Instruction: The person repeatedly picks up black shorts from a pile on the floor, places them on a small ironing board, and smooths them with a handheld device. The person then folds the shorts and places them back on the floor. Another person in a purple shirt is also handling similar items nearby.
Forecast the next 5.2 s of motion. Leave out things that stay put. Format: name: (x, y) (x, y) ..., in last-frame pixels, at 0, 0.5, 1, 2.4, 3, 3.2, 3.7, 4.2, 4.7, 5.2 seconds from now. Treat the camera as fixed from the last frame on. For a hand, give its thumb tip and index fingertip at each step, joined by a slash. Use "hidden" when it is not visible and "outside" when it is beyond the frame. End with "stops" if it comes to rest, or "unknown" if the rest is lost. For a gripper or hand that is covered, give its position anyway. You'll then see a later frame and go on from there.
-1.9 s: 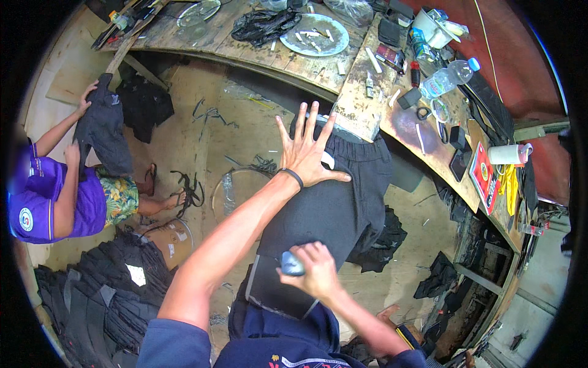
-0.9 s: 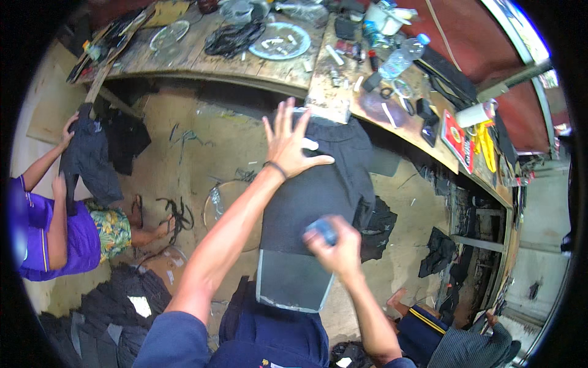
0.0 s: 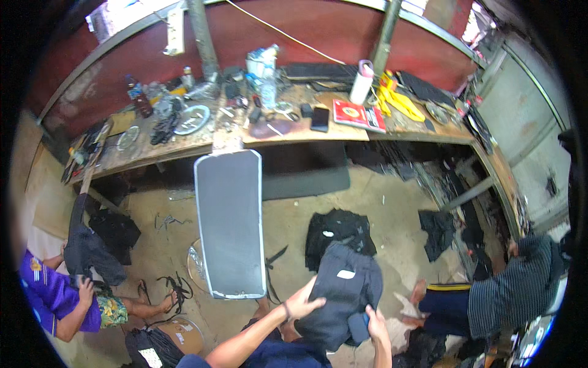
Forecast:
blue handheld brush: (359, 327) (242, 195) (242, 190) stops
black shorts with white label: (342, 294) (340, 244) stops
left hand: (321, 300)/(317, 276) (264, 328)/(263, 320) outside outside outside outside outside outside outside outside
right hand: (366, 305)/(368, 305) (236, 207)/(248, 181) (314, 307)/(335, 306) outside outside outside outside outside outside outside

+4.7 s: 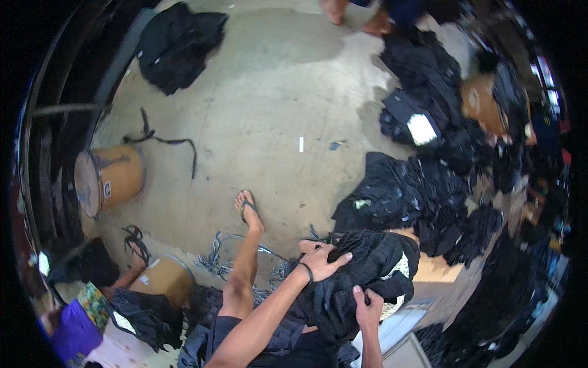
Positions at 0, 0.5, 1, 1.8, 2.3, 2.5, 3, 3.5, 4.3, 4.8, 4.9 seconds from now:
bundle of black shorts: (363, 276) (217, 209) (92, 246) (84, 186) (82, 187) (94, 186) (78, 195) stops
bundle of black shorts: (379, 195) (379, 195) (379, 195) (379, 195) (379, 195) (379, 195) (379, 195) (379, 195) (362, 216) (354, 223) (354, 223)
left hand: (343, 253)/(330, 250) (168, 226)/(182, 210) (108, 291)/(115, 288) (83, 202)/(79, 209) (73, 202)/(73, 203) (77, 202)/(82, 205) (95, 227)/(90, 230) (181, 267)/(173, 261) (183, 257)/(171, 249) (183, 242)/(169, 233) (189, 234)/(175, 226)
right hand: (354, 287)/(362, 303) (183, 263)/(207, 290) (70, 214)/(79, 214) (80, 173)/(85, 156) (75, 182)/(68, 165) (86, 181)/(75, 163) (218, 218)/(234, 211) (374, 217)/(378, 216) (361, 226)/(364, 227) (436, 205)/(437, 210) (434, 204)/(438, 211)

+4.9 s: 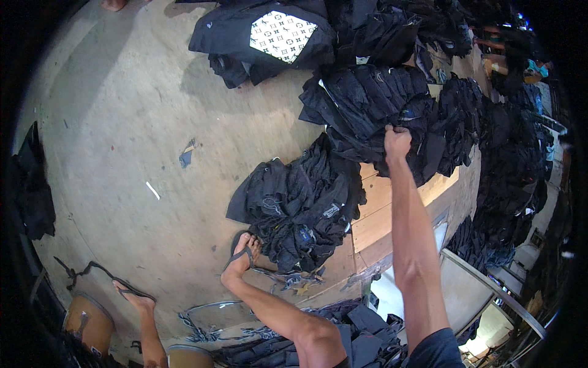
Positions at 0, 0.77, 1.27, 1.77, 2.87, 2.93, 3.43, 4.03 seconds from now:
bundle of black shorts: (372, 117) (364, 113) (399, 127) outside hidden hidden hidden outside
left hand: (150, 352)/(138, 350) (142, 302)/(130, 300) (170, 362)/(156, 350) (135, 354)/(151, 354) outside outside/(137, 367) outside outside/(134, 356)
right hand: (387, 124)/(398, 128) (398, 112)/(413, 137) (367, 145)/(380, 131) outside unknown

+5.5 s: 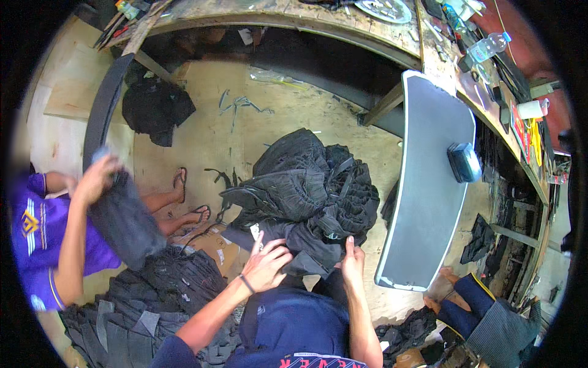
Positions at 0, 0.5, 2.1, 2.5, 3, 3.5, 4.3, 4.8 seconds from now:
bundle of black shorts: (305, 202) (307, 198) (311, 183) (317, 178) (314, 183) (307, 185) stops
small cutting tool: hidden hidden hidden hidden hidden (336, 142) (328, 143) (327, 175)
left hand: (281, 275)/(288, 258) (286, 198)/(267, 161) (274, 163)/(269, 152) (315, 197)/(306, 180) (321, 195)/(309, 188) (329, 178)/(316, 171) (320, 193)/(319, 185) (322, 183)/(315, 182)
right hand: (352, 236)/(341, 250) (352, 228)/(381, 216) (350, 167)/(370, 168) (437, 98)/(441, 91) (437, 56)/(444, 62) (337, 146)/(340, 151) (328, 146)/(330, 150) (327, 178)/(328, 171)

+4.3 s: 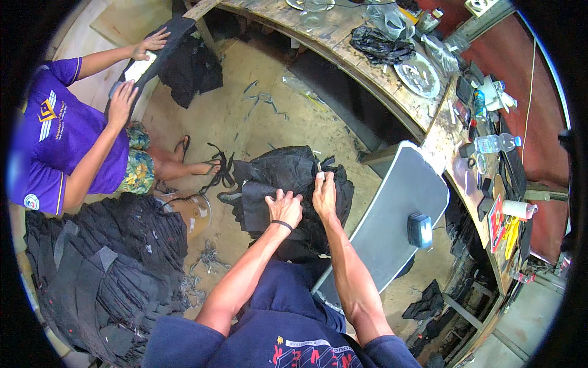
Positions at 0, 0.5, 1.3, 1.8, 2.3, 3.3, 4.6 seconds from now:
small cutting tool: (320, 169) (308, 194) (311, 200) (309, 198) (308, 198) (470, 133) hidden
left hand: (296, 206)/(299, 199) (302, 198)/(296, 195) (300, 199)/(297, 199) (300, 201)/(298, 200) (301, 202)/(299, 199) (290, 244)/(286, 206) (261, 258)/(272, 227)
right hand: (318, 172)/(319, 175) (307, 197)/(310, 192) (310, 202)/(311, 199) (308, 200)/(309, 197) (309, 198)/(309, 195) (461, 139)/(466, 142) (305, 246)/(324, 246)

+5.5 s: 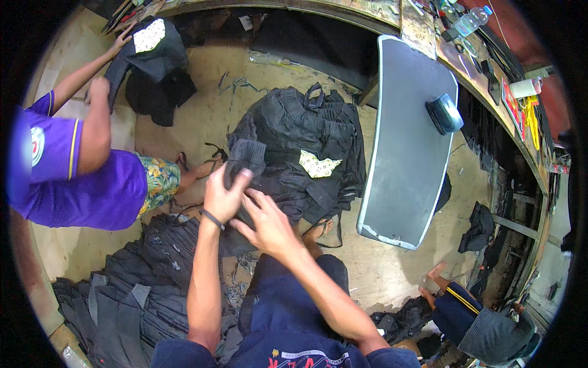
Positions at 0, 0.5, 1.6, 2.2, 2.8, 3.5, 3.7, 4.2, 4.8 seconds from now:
small bunch of black shorts: (241, 184) (211, 192) (218, 213) (222, 263) (224, 247) (297, 148) (301, 149) (300, 139) (300, 139)
black shorts: hidden hidden hidden hidden hidden hidden (300, 147) (330, 271) (363, 246)
left hand: (247, 177)/(242, 166) (194, 173)/(191, 170) (167, 267)/(169, 231) (209, 288)/(194, 267) (190, 289)/(188, 244) (316, 145)/(305, 106) (313, 140)/(305, 120) (351, 289)/(337, 279) (345, 220)/(331, 223)
right hand: (237, 226)/(241, 197) (323, 157)/(340, 162) (184, 298)/(173, 276) (289, 182)/(300, 167) (286, 155)/(302, 109) (349, 180)/(379, 150) (405, 194)/(426, 173) (362, 288)/(367, 276) (394, 243)/(404, 242)

